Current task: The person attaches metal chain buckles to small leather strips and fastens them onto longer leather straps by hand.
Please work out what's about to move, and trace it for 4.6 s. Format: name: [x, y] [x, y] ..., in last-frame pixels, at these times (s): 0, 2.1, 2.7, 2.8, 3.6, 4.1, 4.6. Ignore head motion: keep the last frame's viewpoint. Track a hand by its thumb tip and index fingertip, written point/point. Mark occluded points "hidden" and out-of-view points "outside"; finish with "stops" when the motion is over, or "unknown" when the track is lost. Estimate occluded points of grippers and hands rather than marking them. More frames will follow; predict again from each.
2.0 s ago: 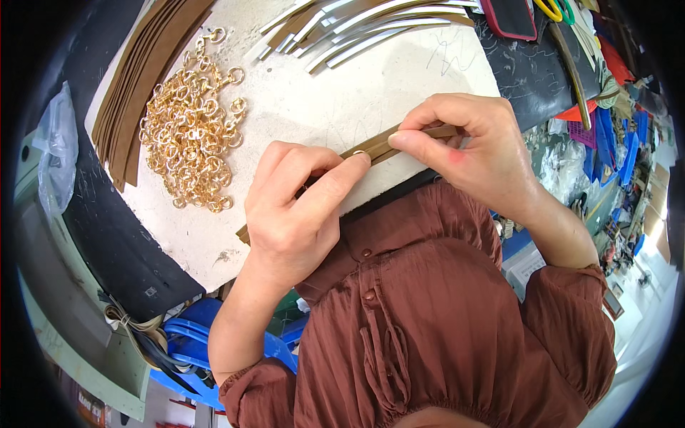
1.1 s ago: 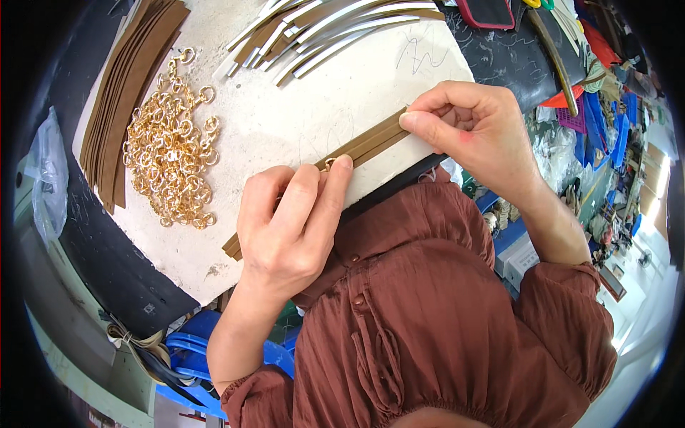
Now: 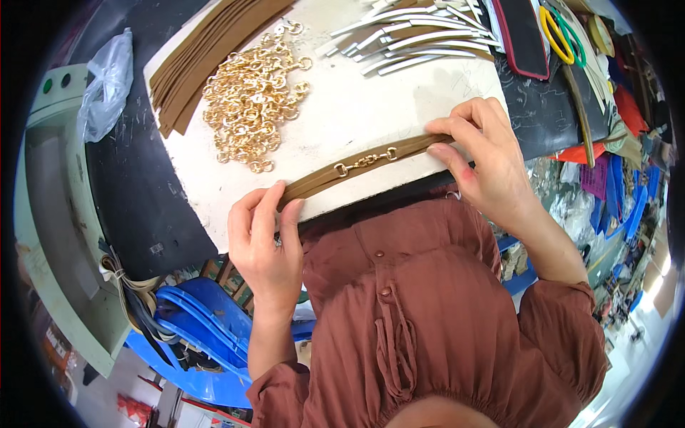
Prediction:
small brown leather strip: hidden [361, 113] [380, 136] [330, 136] [438, 126] [342, 37] [362, 47]
white backing paper strip: hidden [357, 115] [398, 122] [439, 115] hidden hidden hidden
gold chain buckle: hidden hidden hidden hidden hidden [303, 60] [338, 112]
left hand: [293, 207]/[282, 192] [344, 140]/[332, 110] [316, 163]/[302, 135] [255, 171]/[248, 149] [302, 74]/[300, 63] [289, 70]/[284, 63] [309, 117]/[329, 97]
right hand: [445, 153]/[441, 133] [392, 130]/[379, 108] [419, 118]/[420, 111] [487, 128]/[490, 133] [445, 134]/[443, 115] [330, 67]/[329, 34] [347, 84]/[345, 54]

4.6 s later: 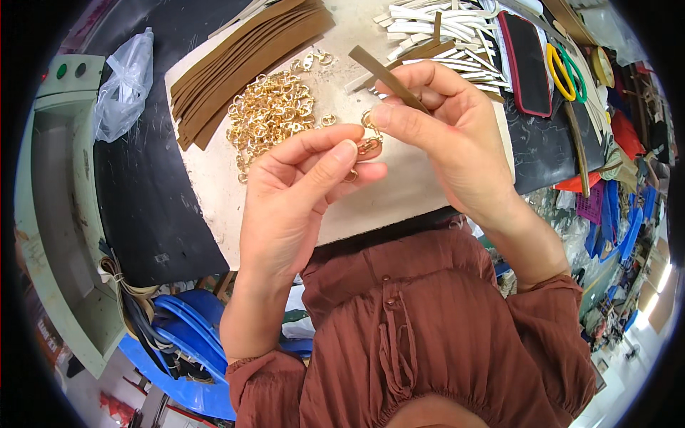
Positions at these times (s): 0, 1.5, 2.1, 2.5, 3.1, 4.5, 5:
small brown leather strip: [394, 85] [399, 142] [406, 189] [388, 191] [421, 192] [451, 196] [336, 263]
gold chain buckle: [366, 146] [381, 176] [363, 170] [377, 186] [356, 210] [377, 200] [282, 229]
left hand: [339, 148]/[358, 130] [377, 192]/[370, 166] [361, 188]/[352, 167] [371, 198]/[358, 184] [361, 204]/[363, 180] [328, 201]/[343, 185] [253, 201]/[271, 174]
right hand: [377, 120]/[376, 90] [390, 180]/[382, 128] [430, 197]/[420, 184] [413, 198]/[405, 189] [409, 196]/[403, 173] [439, 200]/[438, 196] [410, 191]/[413, 180]

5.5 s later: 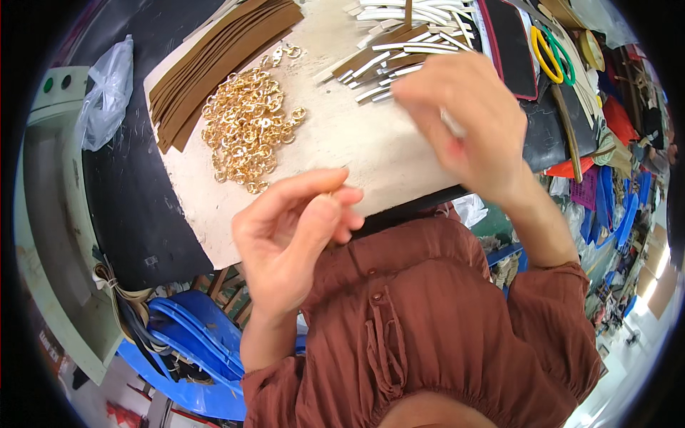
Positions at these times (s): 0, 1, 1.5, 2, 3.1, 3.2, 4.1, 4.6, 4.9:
small brown leather strip: hidden hidden hidden hidden hidden hidden hidden [506, 154] [490, 202]
gold chain buckle: hidden hidden hidden [310, 188] hidden hidden [276, 231] hidden hidden
small brown leather strip: hidden [367, 216] [364, 196] [359, 200] [341, 190] [378, 182] [352, 162] [641, 113] [531, 122]
left hand: [321, 193]/[328, 169] [341, 222]/[337, 211] [310, 204]/[319, 187] [303, 199]/[295, 178] [321, 195]/[315, 182] [321, 196]/[316, 179] [315, 204]/[294, 187] [217, 32]/[212, 22] [219, 34]/[217, 30]
right hand: [412, 102]/[406, 94] [400, 210]/[390, 205] [412, 206]/[382, 194] [388, 203]/[375, 198] [372, 200]/[356, 177] [373, 182]/[348, 155] [359, 179]/[346, 127] [589, 118]/[541, 65] [537, 141]/[523, 132]

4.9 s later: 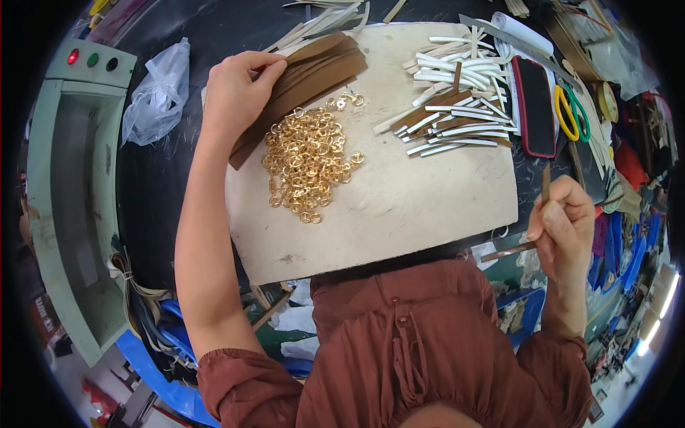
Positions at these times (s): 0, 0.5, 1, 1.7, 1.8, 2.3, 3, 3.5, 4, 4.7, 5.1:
small brown leather strip: [507, 253] [492, 256] [451, 260] [397, 267] [397, 267] hidden hidden hidden [452, 203] stops
gold chain buckle: hidden hidden hidden [398, 230] [397, 230] [393, 231] [406, 219] [415, 214] [423, 209] [418, 211] [418, 212]
small brown leather strip: [546, 188] [491, 196] [422, 218] [353, 241] [353, 241] [357, 241] [359, 236] hidden hidden [335, 243] [335, 243]
long brown leather strap: [291, 62] [431, 206] [386, 227] [385, 225] [385, 225] [385, 225] [385, 225] [402, 217] [418, 210] [413, 212] [412, 212]
left hand: [281, 65]/[278, 59] [416, 223]/[418, 201] [390, 277]/[364, 245] [352, 273]/[337, 257] [352, 274]/[338, 257] [348, 269]/[337, 258] [358, 267]/[341, 244] [432, 276]/[417, 230] [407, 229]/[424, 214] [398, 234]/[428, 210] [399, 238]/[428, 211]
right hand: [549, 205]/[539, 195] [500, 206]/[492, 203] [439, 219]/[440, 226] [362, 235]/[376, 242] [361, 235]/[376, 241] [386, 236]/[391, 231] [416, 216]/[423, 213] [416, 217]/[421, 210] [463, 199]/[465, 197] [471, 196]/[471, 196] [474, 195]/[474, 194]

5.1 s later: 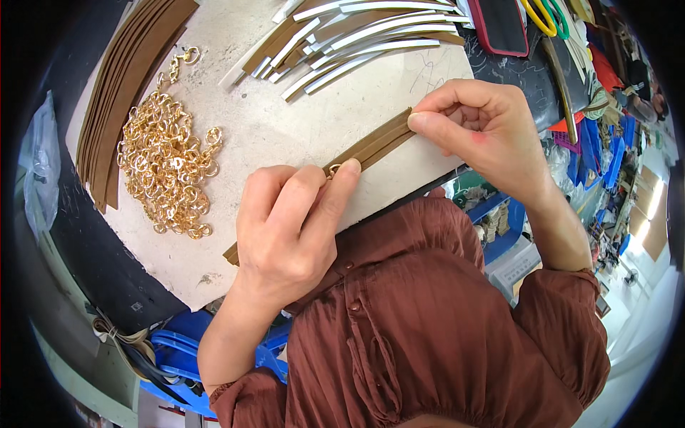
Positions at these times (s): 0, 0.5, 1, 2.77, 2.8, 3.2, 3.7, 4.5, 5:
gold chain buckle: [333, 170] [330, 165] [316, 196] hidden hidden hidden hidden hidden hidden
long brown leather strap: [326, 171] [325, 168] [315, 195] hidden hidden hidden hidden hidden hidden
small brown leather strip: hidden hidden hidden [294, 38] [278, 46] [283, 127] [312, 196] [371, 246] [380, 226]
left hand: [320, 209]/[347, 165] [323, 206]/[346, 161] [276, 226]/[282, 205] [246, 114]/[230, 90] [252, 107]/[233, 81] [281, 161]/[259, 128] [305, 219]/[265, 183] [341, 263]/[304, 227] [305, 260]/[294, 225]
right hand: [416, 121]/[417, 120] [424, 118]/[411, 96] [449, 125]/[417, 103] [330, 29]/[321, 19] [316, 45]/[309, 32] [336, 135]/[310, 108] [347, 188]/[320, 180] [387, 231]/[393, 219] [453, 207]/[447, 204]

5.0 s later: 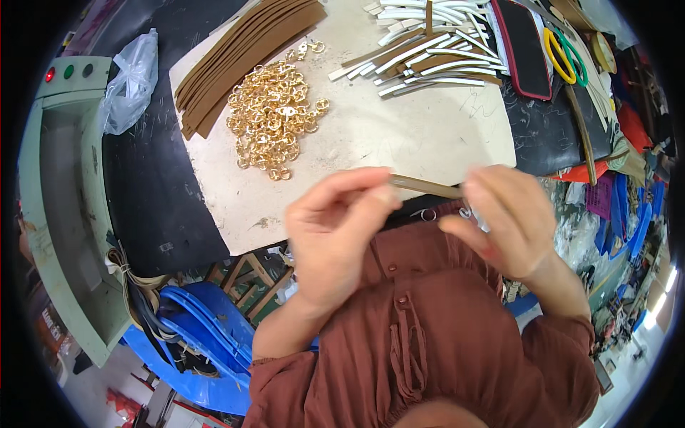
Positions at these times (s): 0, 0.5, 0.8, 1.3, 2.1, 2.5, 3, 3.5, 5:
small brown leather strip: [433, 188] [433, 145] [403, 91] [382, 81] [394, 137] [389, 164] [376, 164] [406, 171] [351, 248]
gold chain buckle: hidden hidden [360, 113] [370, 133] [361, 155] [352, 151] [370, 164] [362, 184] [295, 221]
left hand: [378, 196]/[377, 169] [322, 107]/[323, 98] [335, 113]/[333, 98] [341, 108]/[343, 103] [350, 160]/[352, 139] [351, 167]/[333, 148] [364, 171]/[351, 162] [358, 185]/[363, 162] [287, 222]/[284, 178]
right hand: [484, 196]/[480, 185] [445, 151]/[443, 135] [387, 114]/[388, 84] [369, 116]/[364, 75] [415, 160]/[402, 135] [416, 170]/[404, 161] [404, 169]/[395, 158] [408, 178]/[405, 162] [431, 105]/[428, 91]

